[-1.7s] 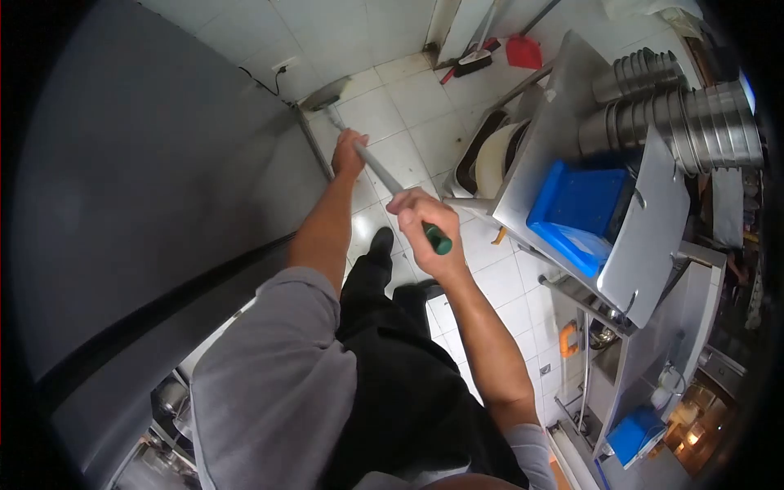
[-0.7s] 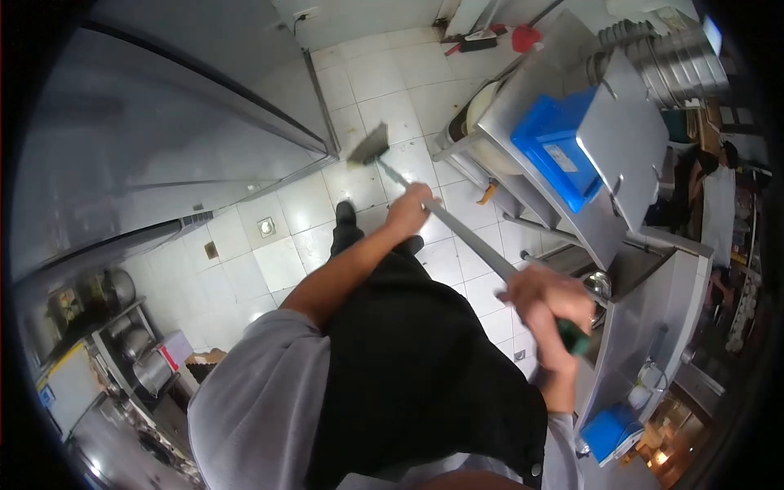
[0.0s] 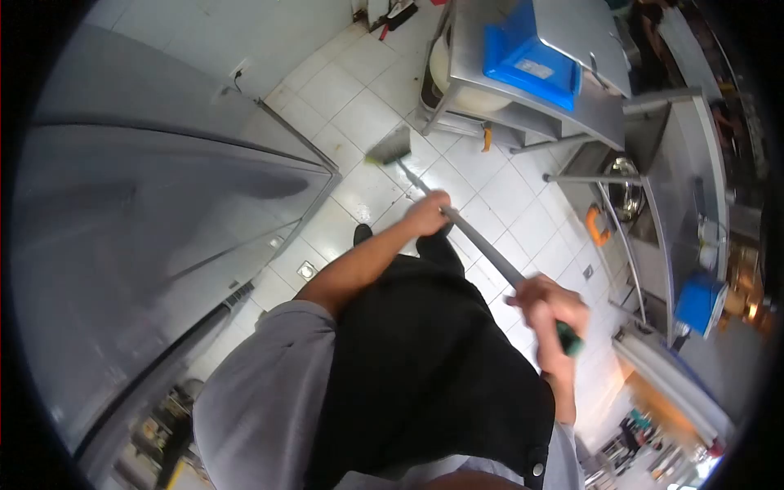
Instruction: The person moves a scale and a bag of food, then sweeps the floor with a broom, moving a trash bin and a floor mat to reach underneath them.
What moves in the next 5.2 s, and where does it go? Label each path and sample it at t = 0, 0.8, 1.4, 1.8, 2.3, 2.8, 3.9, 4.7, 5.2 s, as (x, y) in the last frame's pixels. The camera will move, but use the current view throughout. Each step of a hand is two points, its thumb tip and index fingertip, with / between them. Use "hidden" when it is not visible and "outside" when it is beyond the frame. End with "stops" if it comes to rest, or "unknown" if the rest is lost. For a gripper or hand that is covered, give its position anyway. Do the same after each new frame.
broom with grey handle and green bristles: (458, 222) (407, 179) (440, 391) (453, 382) (612, 360) (616, 226) (644, 52) stops
small steel table with shelves: (502, 80) (502, 80) (502, 80) (502, 80) (502, 80) (502, 80) (473, 50) (490, 34) (496, 30)
left hand: (451, 214)/(448, 208) (411, 161)/(415, 142) (438, 290)/(437, 279) (425, 292)/(429, 284) (486, 249)/(505, 226) (398, 138)/(396, 138) (453, 60)/(440, 55) (485, 31)/(470, 29) (495, 22)/(479, 21)
right hand: (534, 305)/(531, 316) (389, 250)/(392, 253) outside (446, 477)/(452, 472) (609, 467)/(587, 444) (634, 225)/(621, 225) (577, 151)/(566, 157) (592, 119)/(585, 125) (597, 107)/(591, 113)

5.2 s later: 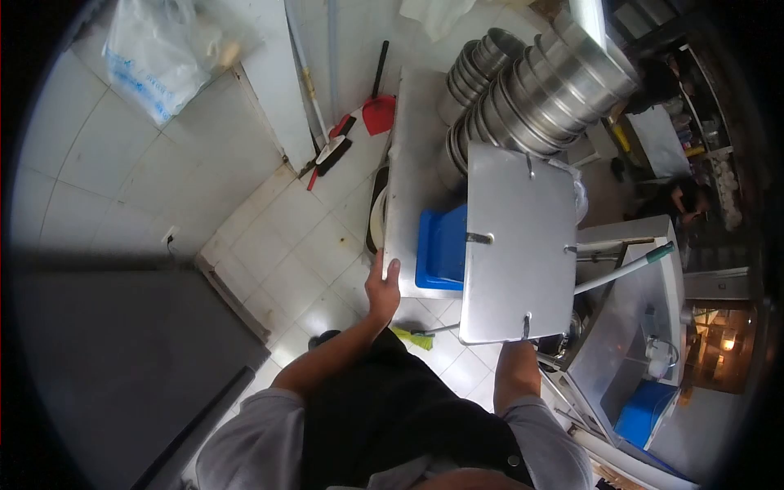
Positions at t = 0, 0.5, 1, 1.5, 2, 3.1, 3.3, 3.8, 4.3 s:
broom with grey handle and green bristles: (594, 283) (515, 336) outside (285, 431) (365, 456) outside outside outside outside
small steel table with shelves: (429, 198) (429, 192) (462, 217) stops
left hand: (397, 262)/(382, 250) (404, 261)/(386, 246) (413, 405)/(423, 377) (359, 268)/(357, 253) (355, 351)/(351, 341) outside (448, 478)/(449, 472) outside/(413, 487) (455, 443)/(456, 440)
right hand: (529, 301)/(522, 304) (549, 301)/(544, 301) outside outside/(341, 484) (355, 475)/(361, 479) outside outside outside outside

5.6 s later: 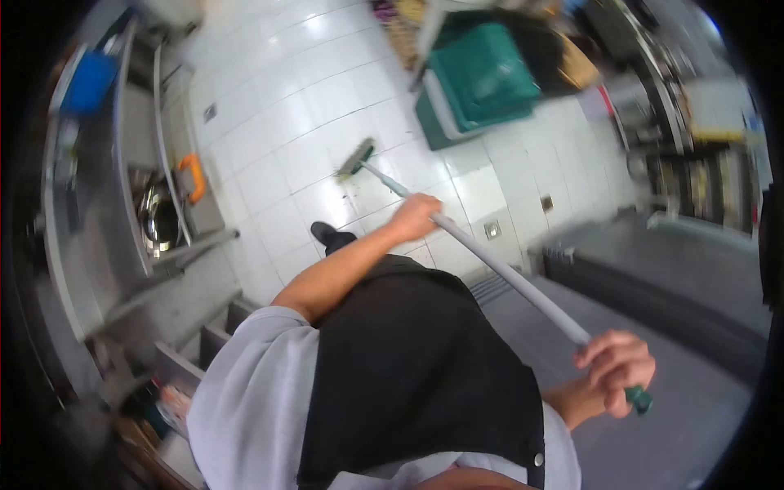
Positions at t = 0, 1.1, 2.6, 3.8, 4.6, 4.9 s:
broom with grey handle and green bristles: (456, 232) (637, 187) (653, 110) (675, 130) (657, 83) (631, 76)
left hand: (447, 223)/(435, 220) (582, 201)/(579, 193) (634, 122)/(634, 119) (650, 139)/(646, 137) (631, 87)/(626, 90) (600, 81)/(596, 86)
right hand: (608, 410)/(603, 387) (730, 251)/(720, 241) (681, 109)/(680, 113) (721, 147)/(715, 150) (714, 94)/(706, 97) (676, 63)/(675, 72)

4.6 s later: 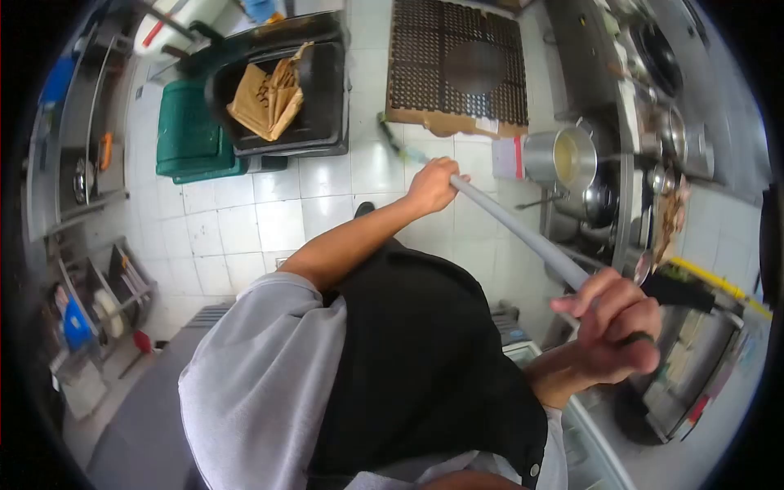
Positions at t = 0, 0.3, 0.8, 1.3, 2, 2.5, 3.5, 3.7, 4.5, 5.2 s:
broom with grey handle and green bristles: (470, 191) (417, 154) (470, 205) (354, 243) (298, 264) (274, 289) (232, 341) (263, 339) (251, 406) (285, 413)
left hand: (465, 178)/(452, 180) (420, 149)/(411, 155) (470, 183)/(458, 193) (362, 209)/(356, 217) (324, 222)/(324, 227) (307, 243)/(303, 251) (256, 294)/(265, 296) (288, 306)/(294, 308) (269, 369)/(277, 371) (299, 397)/(305, 397)
right hand: (654, 361)/(608, 333) (508, 141)/(506, 178) (687, 291)/(653, 262) (434, 337)/(458, 309) (297, 337)/(318, 344) (137, 286)/(159, 229) (79, 342)/(108, 327) (177, 356)/(195, 353) (185, 445)/(181, 411) (255, 451)/(252, 440)

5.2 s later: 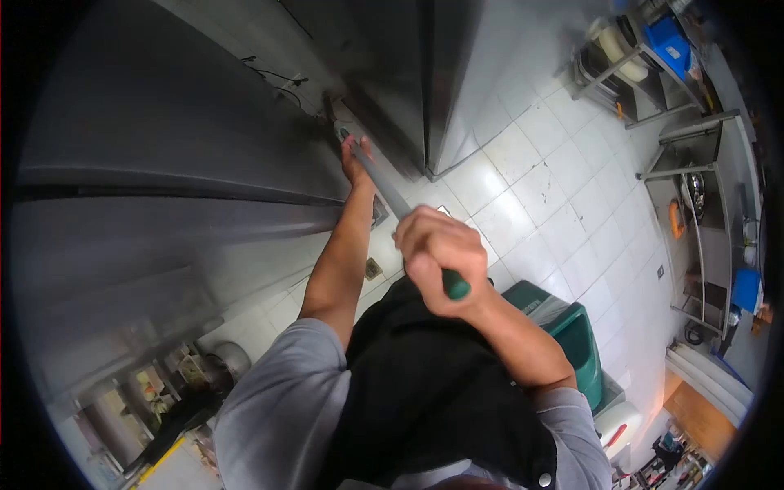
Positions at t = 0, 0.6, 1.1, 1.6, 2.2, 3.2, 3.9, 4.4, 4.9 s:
broom with grey handle and green bristles: (374, 174) (382, 160) (376, 151) (375, 151) (365, 170) (396, 195) (451, 220) (504, 252) (517, 262)
left hand: (362, 136)/(354, 136) (378, 138)/(375, 145) (370, 133)/(366, 133) (371, 133)/(367, 131) (357, 149)/(358, 149) (391, 179)/(389, 180) (438, 196)/(430, 197) (484, 232)/(473, 228) (496, 244)/(486, 244)
right hand: (405, 244)/(424, 260) (404, 180)/(410, 196) (387, 173)/(394, 178) (384, 189)/(401, 200) (369, 213)/(390, 220) (407, 270)/(432, 266) (521, 331)/(547, 325) (596, 375)/(612, 354) (613, 373)/(629, 355)

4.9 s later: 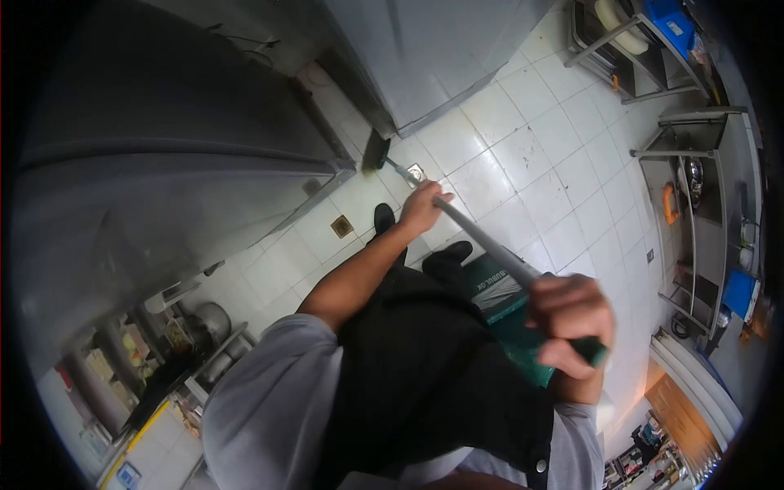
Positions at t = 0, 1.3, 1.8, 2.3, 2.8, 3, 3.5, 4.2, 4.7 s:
broom with grey handle and green bristles: (451, 212) (510, 248) (495, 253) (476, 257) (481, 238) (472, 276) (431, 307) (396, 364) (358, 340)
left hand: (449, 197)/(438, 197) (485, 231)/(469, 233) (482, 236)/(468, 237) (481, 240)/(463, 235) (490, 222)/(477, 217) (481, 257)/(468, 247) (447, 264)/(436, 259) (401, 321)/(392, 313) (354, 332)/(351, 325)
right hand: (534, 361)/(571, 339) (657, 341)/(629, 352) (658, 410)/(620, 400) (586, 472)/(558, 453) (521, 414)/(510, 409) outside outside/(433, 481) (423, 480)/(413, 468) (409, 431)/(409, 426)

